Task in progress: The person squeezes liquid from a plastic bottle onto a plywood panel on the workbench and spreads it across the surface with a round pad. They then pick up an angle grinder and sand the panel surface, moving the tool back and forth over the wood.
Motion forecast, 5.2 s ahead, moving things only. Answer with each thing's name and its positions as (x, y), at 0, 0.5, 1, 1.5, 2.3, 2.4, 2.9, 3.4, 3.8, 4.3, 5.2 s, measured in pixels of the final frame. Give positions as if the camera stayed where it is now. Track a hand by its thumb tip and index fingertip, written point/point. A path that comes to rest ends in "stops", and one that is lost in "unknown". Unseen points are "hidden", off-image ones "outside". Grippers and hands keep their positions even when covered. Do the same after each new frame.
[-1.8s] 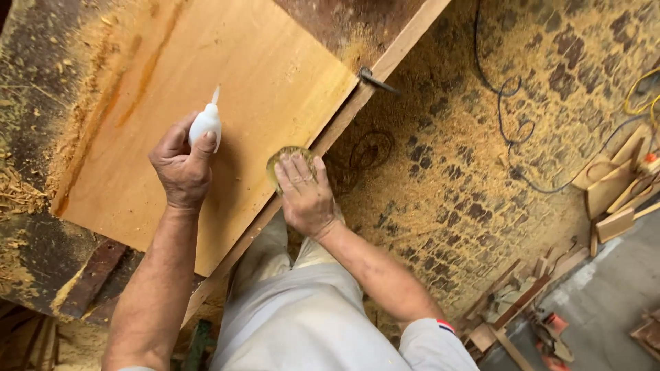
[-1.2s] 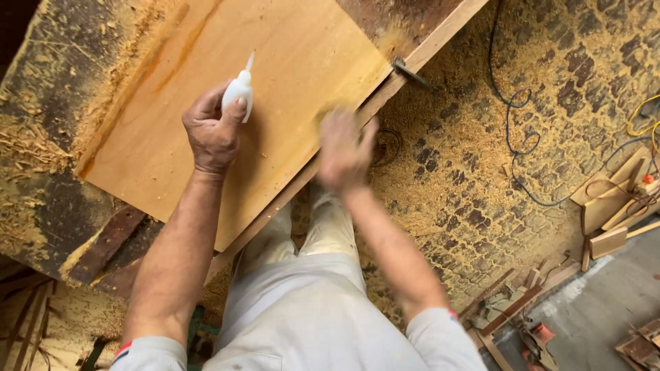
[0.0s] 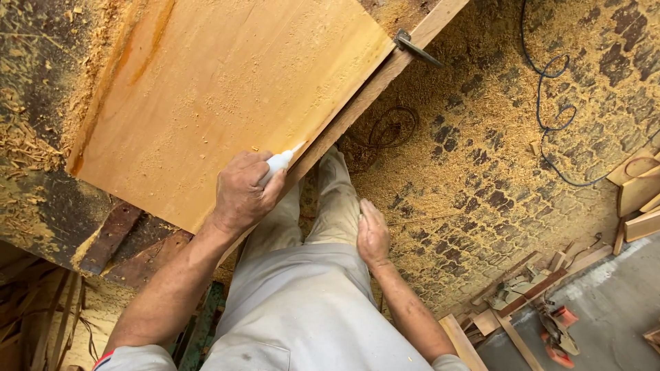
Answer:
small white plastic glue bottle with nozzle: (276, 165) (300, 135) (313, 119) (341, 82) (344, 195) (327, 223) (166, 278) (224, 248) (539, 139) outside outside
round sanding pad: (360, 177) (371, 209) (381, 213) (387, 213) (402, 226) (409, 224) (295, 157) (324, 195) (546, 158) outside outside
left hand: (282, 171)/(275, 169) (306, 142)/(298, 148) (319, 126)/(310, 133) (346, 90)/(338, 99) (345, 200)/(345, 199) (326, 237)/(329, 228) (166, 296)/(171, 280) (217, 266)/(213, 240) (561, 154)/(545, 129) outside outside
right hand: (360, 216)/(361, 201) (375, 214)/(375, 203) (382, 217)/(381, 209) (389, 216)/(386, 211) (406, 224)/(401, 219) (408, 227)/(403, 219) (266, 180)/(259, 161) (315, 208)/(319, 199) (588, 157)/(578, 150) outside unknown

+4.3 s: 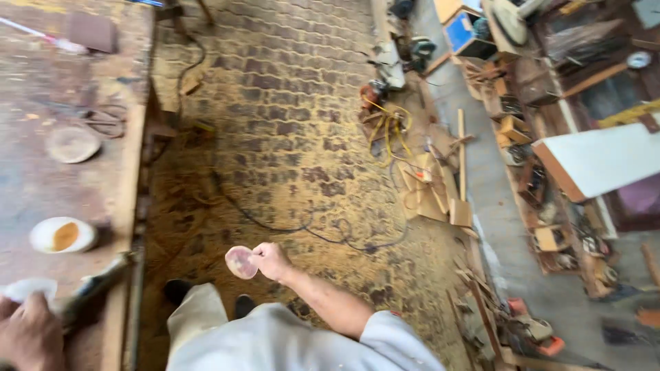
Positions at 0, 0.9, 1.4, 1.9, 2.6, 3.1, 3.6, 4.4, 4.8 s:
small white plastic glue bottle with nozzle: (31, 290) (7, 244) (15, 244) stops
round sanding pad: (241, 262) (86, 159) stops
angle grinder: (82, 297) (82, 297) (23, 340) (8, 349) outside outside outside outside outside
left hand: (40, 295)/(39, 295) outside (7, 310)/(26, 344) (21, 337)/(9, 364) outside outside outside outside outside
right hand: (251, 258)/(252, 257) (64, 160)/(63, 134) (66, 224)/(29, 221) (118, 254)/(107, 256) outside outside outside outside outside

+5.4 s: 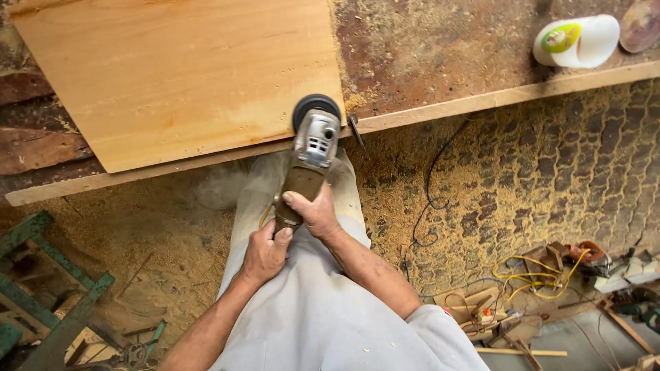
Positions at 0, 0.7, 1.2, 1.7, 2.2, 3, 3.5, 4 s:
angle grinder: (306, 173) (266, 181) (239, 186) (258, 177) (109, 226) (294, 184) (259, 186) (95, 223)
left hand: (287, 230)/(287, 230) (257, 238)/(260, 232) (237, 246)/(247, 246) (236, 241)/(241, 232) (140, 278)/(166, 272) (283, 241)/(281, 240) (245, 247)/(249, 244) (129, 273)/(158, 269)
right hand: (286, 195)/(291, 177) (242, 208)/(250, 191) (215, 217)/(229, 193) (241, 203)/(246, 188) (84, 266)/(102, 230) (272, 212)/(281, 191) (241, 214)/(245, 199) (69, 265)/(85, 232)

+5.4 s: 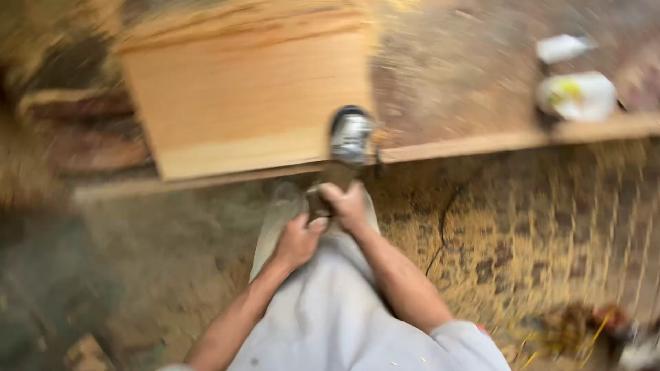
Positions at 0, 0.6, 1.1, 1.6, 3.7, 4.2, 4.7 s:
angle grinder: (343, 167) (157, 194) (282, 166) (253, 170) (173, 219) (190, 228) (187, 219)
left hand: (322, 220)/(314, 226) (180, 244)/(200, 254) (269, 219)/(273, 227) (259, 226)/(262, 236) (221, 265)/(204, 248) (230, 269)/(213, 250) (227, 263)/(209, 244)
right hand: (322, 187)/(321, 184) (145, 223)/(159, 198) (261, 186)/(269, 173) (239, 204)/(253, 177) unknown

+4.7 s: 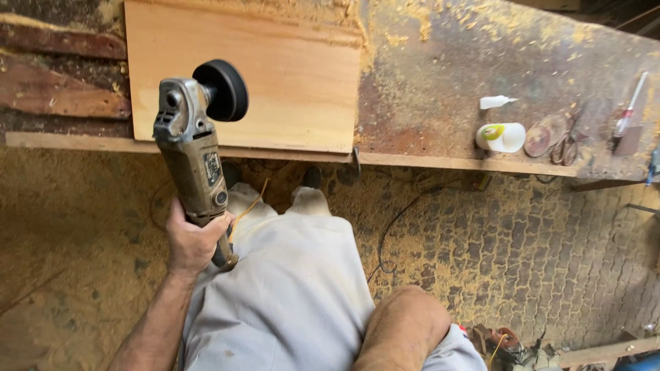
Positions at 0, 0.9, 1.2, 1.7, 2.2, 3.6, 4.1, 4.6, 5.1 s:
angle grinder: (193, 165) (327, 138) (263, 124) (184, 141) (325, 133) (149, 132) (244, 146) (304, 136) (112, 158)
left hand: (226, 216)/(209, 195) (312, 193)/(301, 198) (250, 181)/(252, 192) (189, 200)/(199, 214) (299, 182)/(290, 194) (147, 193)/(162, 203) (228, 195)/(232, 207) (280, 183)/(271, 192) (130, 219)/(150, 230)
right hand: outside/(418, 345) (320, 142)/(318, 138) (248, 130)/(246, 128) (168, 152)/(179, 140) (316, 134)/(312, 131) (117, 146)/(133, 145) (228, 153)/(237, 139) (289, 144)/(286, 140) (89, 174)/(110, 157)

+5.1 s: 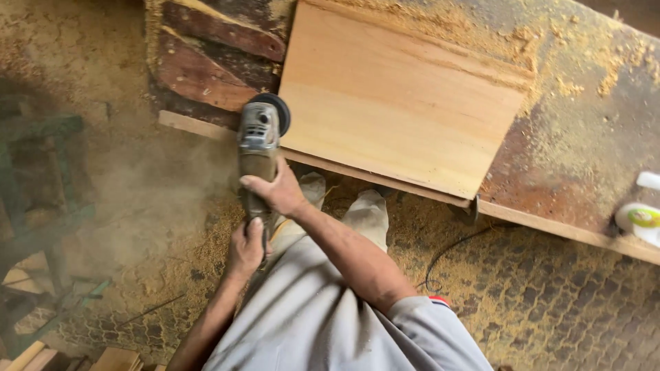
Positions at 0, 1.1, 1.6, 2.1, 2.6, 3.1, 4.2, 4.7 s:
angle grinder: (258, 162) (438, 214) (431, 229) (380, 209) (272, 194) (259, 192) (378, 201) (285, 184)
left hand: (259, 222)/(268, 230) (413, 261)/(398, 256) (415, 276)/(398, 271) (358, 257)/(350, 253) (270, 249)/(278, 250) (259, 249)/(269, 251) (351, 251)/(343, 250) (283, 239)/(288, 244)
right hand: (247, 184)/(258, 162) (442, 230)/(439, 209) (428, 241)/(431, 223) (370, 221)/(368, 210) (260, 216)/(274, 191) (243, 212)/(260, 189) (365, 215)/(363, 202) (278, 205)/(294, 180)

